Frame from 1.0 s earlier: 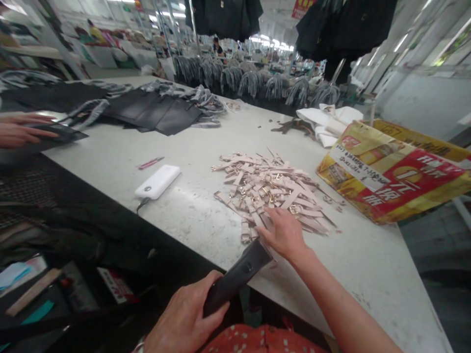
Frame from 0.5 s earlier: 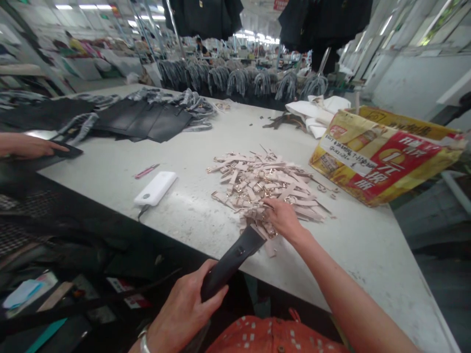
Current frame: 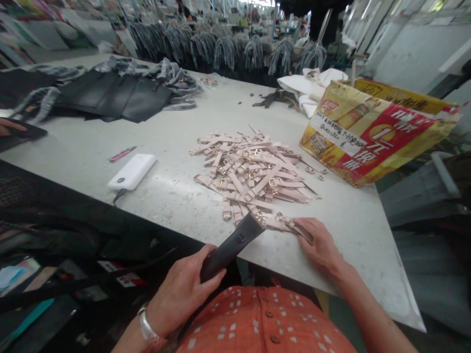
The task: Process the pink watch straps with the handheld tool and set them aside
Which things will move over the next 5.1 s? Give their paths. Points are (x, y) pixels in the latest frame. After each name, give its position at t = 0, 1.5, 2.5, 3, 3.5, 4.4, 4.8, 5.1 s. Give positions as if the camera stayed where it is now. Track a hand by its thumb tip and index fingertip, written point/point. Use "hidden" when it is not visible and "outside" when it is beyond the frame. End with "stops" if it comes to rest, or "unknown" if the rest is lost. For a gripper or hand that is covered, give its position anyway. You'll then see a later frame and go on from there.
black handheld trimmer: (230, 248) (245, 265) (237, 267) (246, 265) (244, 259) (254, 255) stops
pink strap with buckle: (300, 230) (295, 253) (290, 247) (295, 252) (294, 248) (298, 244) (301, 250) (302, 251)
left hand: (223, 269)/(221, 265) (241, 284)/(231, 280) (232, 290)/(227, 284) (237, 284)/(231, 278) (234, 273)/(230, 268) (246, 270)/(240, 265) stops
right hand: (303, 237)/(293, 222) (292, 254)/(283, 250) (285, 249)/(268, 246) (284, 254)/(280, 250) (282, 246)/(283, 250) (296, 239)/(291, 234) (296, 252)/(289, 245) (297, 253)/(288, 245)

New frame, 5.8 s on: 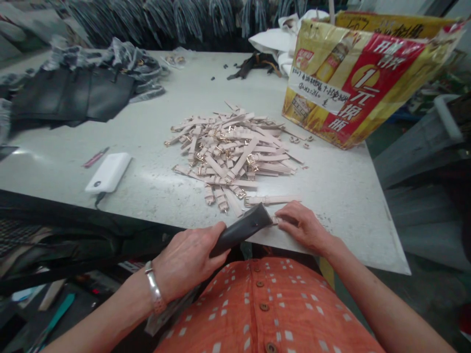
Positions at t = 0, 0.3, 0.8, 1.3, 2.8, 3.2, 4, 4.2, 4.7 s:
black handheld trimmer: (238, 230) (250, 235) (245, 221) (257, 231) (232, 243) (244, 242) (220, 239) (218, 239) (226, 244)
pink strap with buckle: (288, 222) (289, 220) (288, 219) (291, 219) (286, 237) (288, 238) (327, 185) (330, 189) (332, 188)
pink strap with buckle: (272, 200) (272, 200) (272, 200) (272, 200) (272, 200) (272, 200) (272, 200) (272, 200) (274, 214)
left hand: (226, 249)/(221, 245) (240, 251)/(237, 245) (235, 237)/(229, 232) (247, 246)/(241, 240) (222, 264)/(216, 258) (234, 260)/(230, 255) (210, 261)/(207, 256) (209, 261)/(206, 258) (218, 266)/(213, 263)
right hand: (281, 225)/(276, 219) (283, 222)/(277, 212) (286, 221)/(278, 205) (288, 221)/(278, 207) (281, 237)/(278, 236) (281, 238)/(279, 238) (322, 180)/(322, 182) (302, 184)/(300, 179) (266, 214)/(264, 214)

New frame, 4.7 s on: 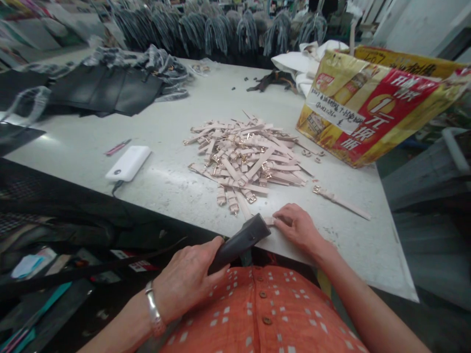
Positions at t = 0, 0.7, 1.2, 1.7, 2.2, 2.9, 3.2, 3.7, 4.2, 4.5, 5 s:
black handheld trimmer: (237, 244) (249, 241) (234, 248) (243, 245) (240, 244) (239, 236) (247, 233) (259, 241) (257, 240) (265, 238) (244, 222)
pink strap with buckle: (283, 222) (286, 226) (286, 238) (289, 238) (291, 237) (291, 234) (294, 236) (295, 236) (294, 235) (296, 235) (292, 236)
left hand: (228, 265)/(223, 262) (238, 257)/(233, 253) (221, 268)/(219, 258) (232, 259)/(227, 256) (229, 260)/(224, 257) (229, 252)/(224, 248) (237, 247)/(232, 243) (245, 257)/(245, 249) (245, 252)/(242, 245) (253, 249)/(251, 243) (233, 240)/(227, 235)
right hand: (276, 221)/(274, 220) (279, 226)/(277, 225) (280, 243)/(277, 242) (284, 241)/(280, 240) (289, 241)/(286, 235) (289, 241)/(285, 233) (290, 240)/(285, 233) (291, 240)/(285, 227) (294, 241)/(288, 219) (295, 240)/(288, 219) (294, 242)/(288, 225)

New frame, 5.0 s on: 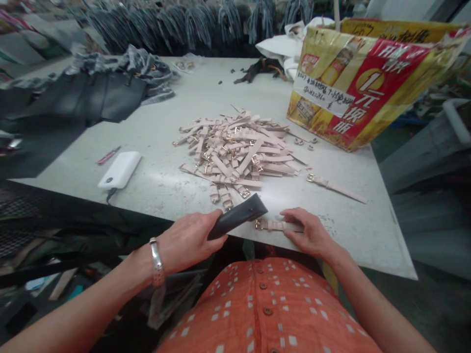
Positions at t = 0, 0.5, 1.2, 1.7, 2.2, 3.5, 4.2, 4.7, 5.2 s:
black handheld trimmer: (235, 218) (245, 217) (236, 231) (229, 234) (192, 221) (232, 238) (242, 235) (242, 233) (244, 229)
pink strap with buckle: (285, 227) (285, 226) (285, 226) (301, 209) (342, 190) stops
left hand: (224, 236)/(219, 232) (235, 234)/(231, 228) (224, 248)/(222, 245) (220, 252)/(218, 246) (189, 244)/(185, 244) (222, 258)/(219, 255) (231, 249)/(226, 247) (231, 249)/(226, 247) (234, 244)/(229, 240)
right hand: (289, 232)/(281, 216) (288, 232)/(283, 223) (279, 230)/(276, 223) (297, 212)/(295, 205) (286, 187)/(282, 180) (281, 230)/(275, 218) (278, 227)/(269, 220) (284, 224)/(272, 220) (289, 227)/(279, 220)

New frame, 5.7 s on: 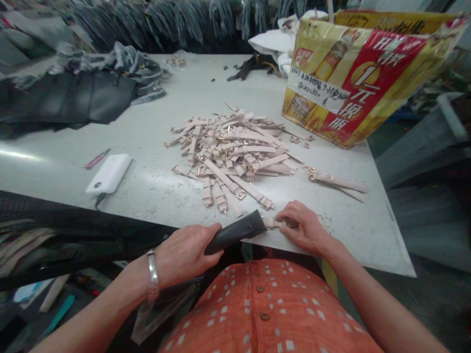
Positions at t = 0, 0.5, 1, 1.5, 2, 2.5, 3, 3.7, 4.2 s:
black handheld trimmer: (233, 233) (232, 234) (237, 227) (252, 247) (255, 239) (262, 241) (242, 235) (250, 238) (263, 241)
left hand: (221, 249)/(217, 247) (221, 252)/(218, 248) (226, 247)/(220, 244) (240, 269)/(233, 259) (242, 257)/(237, 251) (252, 262)/(246, 250) (230, 255)/(223, 251) (237, 256)/(231, 252) (253, 263)/(246, 252)
right hand: (283, 228)/(277, 223) (281, 228)/(280, 229) (280, 229)/(277, 227) (286, 230)/(278, 223) (289, 227)/(278, 210) (292, 225)/(278, 212) stops

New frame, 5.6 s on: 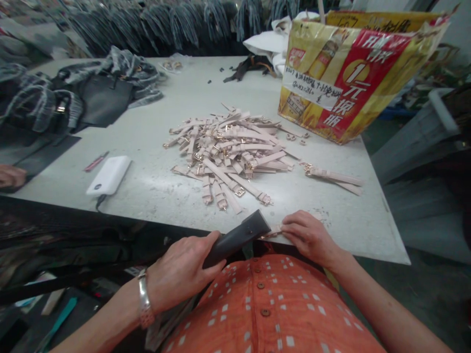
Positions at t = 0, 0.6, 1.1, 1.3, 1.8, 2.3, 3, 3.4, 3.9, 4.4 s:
black handheld trimmer: (235, 239) (241, 241) (253, 232) (244, 230) (256, 235) (237, 235) (222, 240) (225, 238) (230, 238) (231, 233)
pink strap with buckle: (288, 232) (290, 229) (292, 230) (290, 229) (295, 227) (325, 188) (335, 190) stops
pink strap with buckle: (249, 187) (249, 187) (249, 187) (249, 187) (249, 187) (249, 187) (256, 193) (286, 213) (282, 222) (280, 224)
left hand: (223, 260)/(220, 254) (232, 262)/(227, 257) (242, 251)/(237, 248) (234, 250)/(229, 248) (244, 252)/(240, 249) (226, 255)/(223, 252) (211, 264)/(210, 260) (215, 261)/(213, 258) (221, 260)/(219, 254) (219, 254)/(216, 250)
right hand: (287, 234)/(281, 234) (287, 232)/(283, 234) (288, 231)/(286, 233) (288, 231)/(288, 232) (290, 230)/(286, 229) (320, 192)/(322, 188) (261, 198)/(259, 199) (280, 214)/(281, 217) (274, 225)/(271, 216) (269, 224)/(267, 220)

